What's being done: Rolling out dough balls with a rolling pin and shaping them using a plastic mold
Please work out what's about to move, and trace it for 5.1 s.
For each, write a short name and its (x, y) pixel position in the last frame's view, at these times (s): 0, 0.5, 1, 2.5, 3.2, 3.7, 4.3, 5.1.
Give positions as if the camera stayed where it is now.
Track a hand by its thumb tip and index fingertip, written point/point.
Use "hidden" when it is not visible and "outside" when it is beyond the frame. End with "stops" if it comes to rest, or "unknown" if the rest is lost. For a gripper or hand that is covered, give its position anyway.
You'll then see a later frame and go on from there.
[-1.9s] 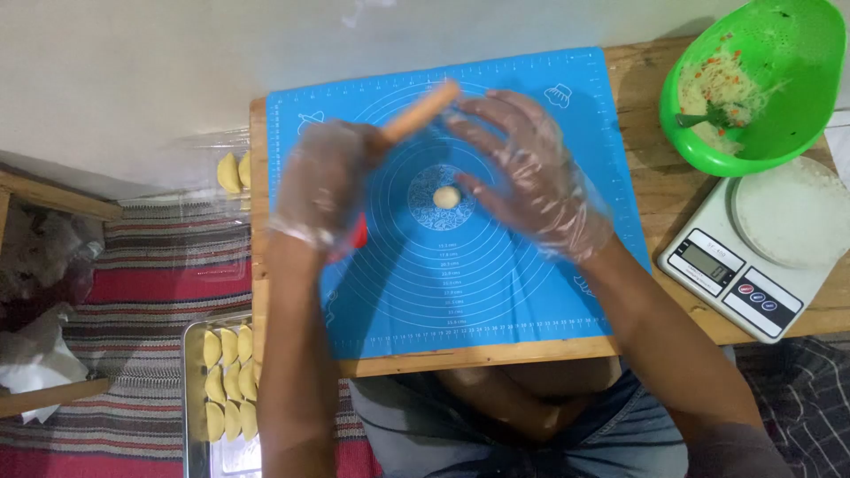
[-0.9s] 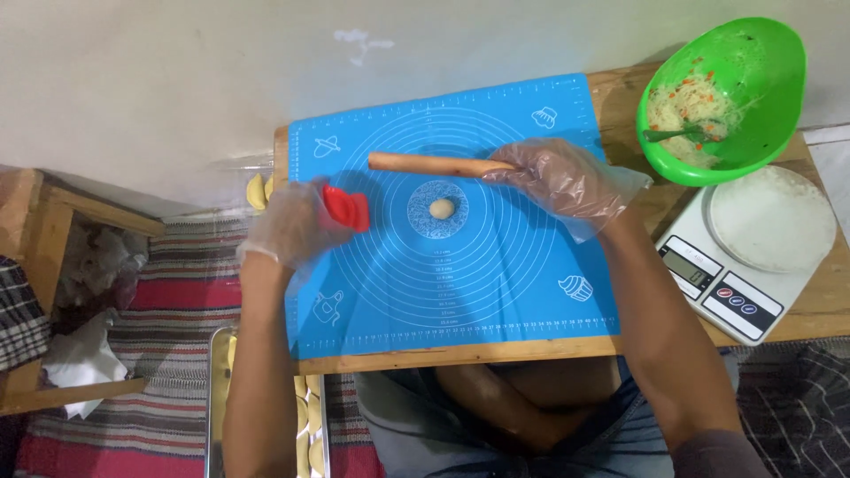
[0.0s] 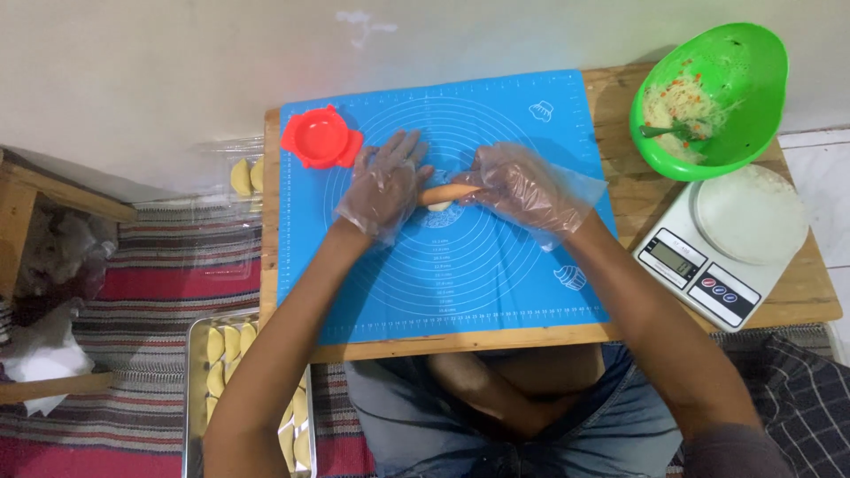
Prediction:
wooden rolling pin: (438, 194) (441, 201) (448, 217) (437, 169) (445, 204) (453, 223) (448, 217) (455, 203)
piece of dough: (438, 203) (439, 203) (437, 203) (434, 177) (435, 210) (443, 227) (441, 209) (440, 208)
left hand: (434, 171)/(426, 148) (433, 177)/(411, 149) (436, 209)/(416, 174) (430, 125)/(416, 89) (435, 173)/(414, 135) (440, 212)/(420, 174) (443, 197)/(443, 190) (404, 171)/(394, 184)
right hand: (464, 190)/(471, 179) (457, 202)/(457, 193) (485, 227)/(462, 212) (442, 120)/(446, 93) (435, 194)/(451, 147) (437, 232)/(449, 181) (465, 225)/(458, 201) (476, 206)/(484, 201)

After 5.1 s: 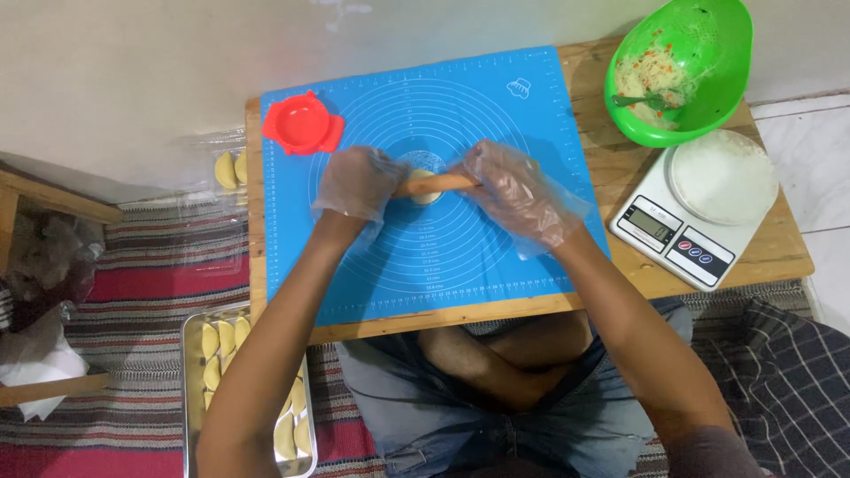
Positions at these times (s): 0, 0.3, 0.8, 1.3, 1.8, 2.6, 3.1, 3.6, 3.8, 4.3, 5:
wooden rolling pin: (438, 183) (429, 181) (429, 193) (430, 208) (427, 224) (426, 191) (426, 171) (421, 134) (423, 140) (426, 134) (433, 176)
left hand: (388, 156)/(379, 169) (424, 148)/(414, 152) (422, 168)/(411, 131) (426, 197)/(403, 156) (423, 232)/(408, 181) (425, 162)/(407, 121) (424, 127)/(409, 95) (427, 174)/(416, 164) (428, 183)/(424, 174) (428, 169)/(417, 165) (420, 141)/(413, 114)
right hand: (458, 184)/(465, 178) (440, 183)/(448, 182) (467, 198)/(440, 179) (478, 224)/(441, 199) (469, 265)/(438, 234) (434, 161)/(437, 115) (428, 128)/(434, 102) (447, 143)/(446, 137) (455, 130)/(446, 139) (473, 142)/(457, 134) (454, 176)/(447, 160)

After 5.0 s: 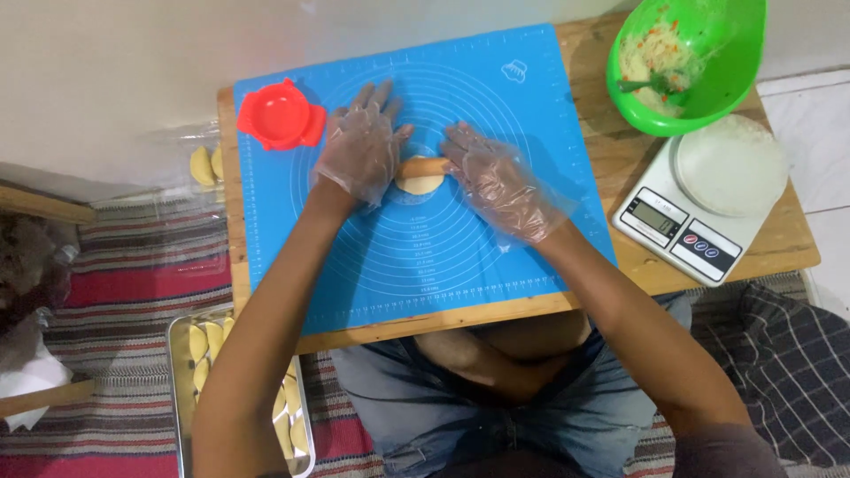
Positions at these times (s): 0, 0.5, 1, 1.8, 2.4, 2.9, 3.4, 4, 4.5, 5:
wooden rolling pin: (425, 167) (419, 187) (417, 203) (421, 182) (416, 153) (407, 132) (410, 129) (427, 94) (411, 127) (416, 169)
left hand: (409, 129)/(401, 99) (416, 161)/(396, 116) (417, 197)/(397, 147) (417, 147)/(394, 101) (416, 97)/(395, 69) (439, 173)/(430, 145) (439, 185)/(440, 165) (425, 148)/(424, 139) (410, 143)/(392, 157) (414, 122)/(407, 113)
right hand: (448, 168)/(440, 150) (462, 210)/(440, 176) (485, 240)/(441, 208) (435, 149)/(442, 102) (425, 93)/(440, 76) (427, 123)/(431, 125) (441, 139)/(437, 125) (464, 113)/(466, 106) (446, 139)/(447, 127) (441, 156)/(449, 156)

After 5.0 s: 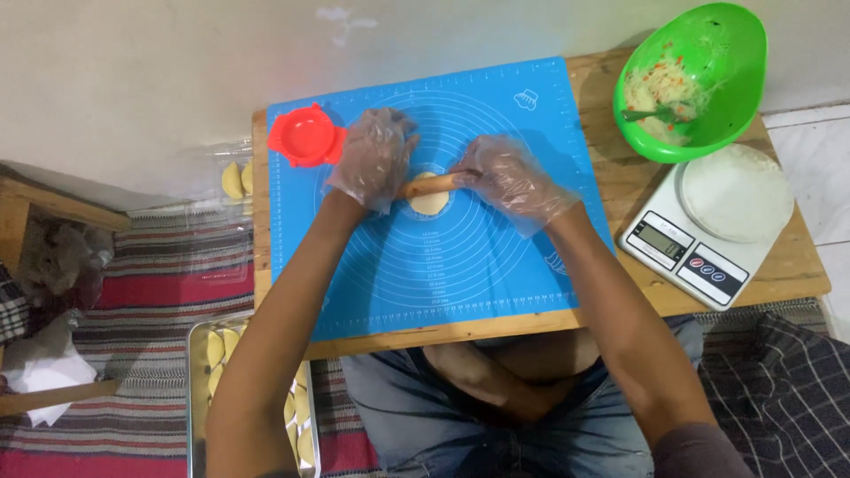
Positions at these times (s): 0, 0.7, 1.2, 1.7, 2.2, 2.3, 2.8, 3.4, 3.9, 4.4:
wooden rolling pin: (430, 186) (435, 202) (436, 217) (435, 223) (432, 203) (430, 204) (430, 184) (425, 158) (424, 136) (432, 145)
left hand: (431, 142)/(424, 134) (430, 171)/(415, 127) (431, 195)/(416, 148) (432, 212)/(417, 171) (433, 175)/(405, 136) (432, 175)/(404, 137) (433, 139)/(412, 95) (413, 96)/(418, 89) (432, 160)/(410, 154) (437, 191)/(434, 176)
right hand: (454, 173)/(461, 174) (483, 204)/(454, 191) (488, 239)/(456, 220) (484, 228)/(474, 208) (435, 179)/(440, 164) (426, 175)/(436, 147) (432, 140)/(442, 110) (432, 78)/(451, 99) (440, 129)/(441, 137) (455, 155)/(461, 146)

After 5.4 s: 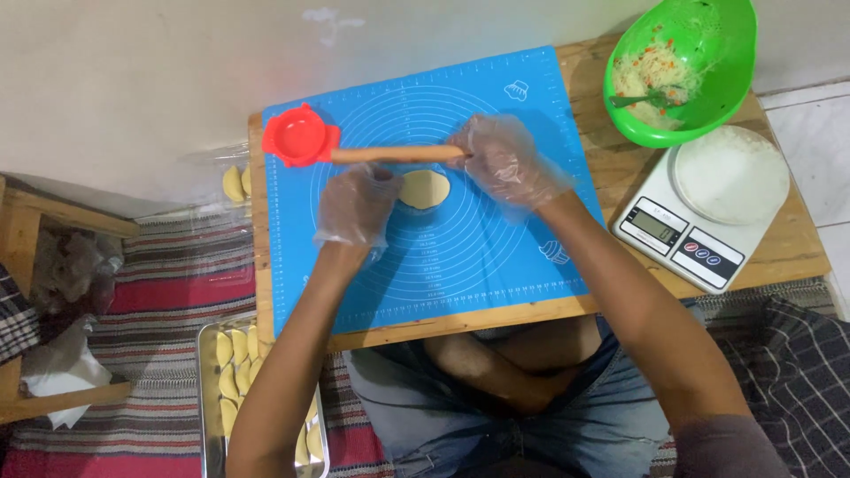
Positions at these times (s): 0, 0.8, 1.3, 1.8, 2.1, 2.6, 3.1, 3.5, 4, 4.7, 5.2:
wooden rolling pin: (418, 154) (426, 193) (426, 205) (428, 205) (424, 196) (420, 176) (414, 147) (419, 132) (423, 137) (423, 137) (419, 168)
left hand: (402, 175)/(390, 178) (414, 150)/(396, 106) (419, 182)/(400, 131) (418, 186)/(400, 148) (416, 162)/(391, 134) (421, 130)/(398, 89) (398, 84)/(383, 91) (417, 163)/(402, 148) (427, 175)/(421, 165) (399, 178)/(389, 172) (395, 124)/(388, 116)
right hand: (443, 163)/(455, 157) (473, 192)/(452, 175) (486, 218)/(451, 201) (467, 212)/(458, 199) (446, 175)/(451, 172) (421, 133)/(442, 107) (427, 68)/(447, 87) (450, 133)/(444, 129) (420, 207)/(434, 176) (446, 144)/(451, 150) (453, 164)/(444, 149)

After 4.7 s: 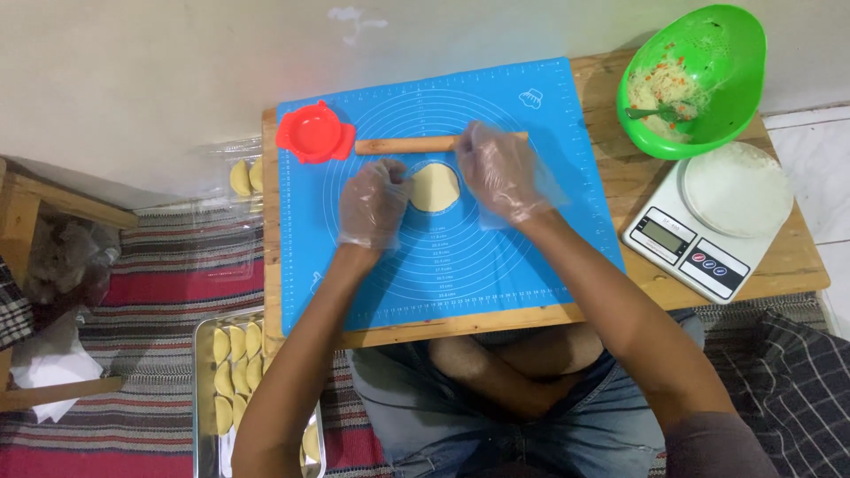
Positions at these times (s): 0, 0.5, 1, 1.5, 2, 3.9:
wooden rolling pin: (441, 143) (436, 171) (445, 187) (445, 205) (449, 223) (438, 130)
left hand: (414, 180)/(403, 174) (417, 126)/(410, 118) (437, 149)/(420, 115) (437, 188)/(418, 149) (430, 229)/(438, 186) (429, 163)/(405, 167)
right hand: (464, 149)/(467, 155) (471, 168)/(462, 153) (494, 188)/(471, 162) (497, 241)/(468, 206) (489, 251)/(472, 238) (455, 130)/(457, 140)

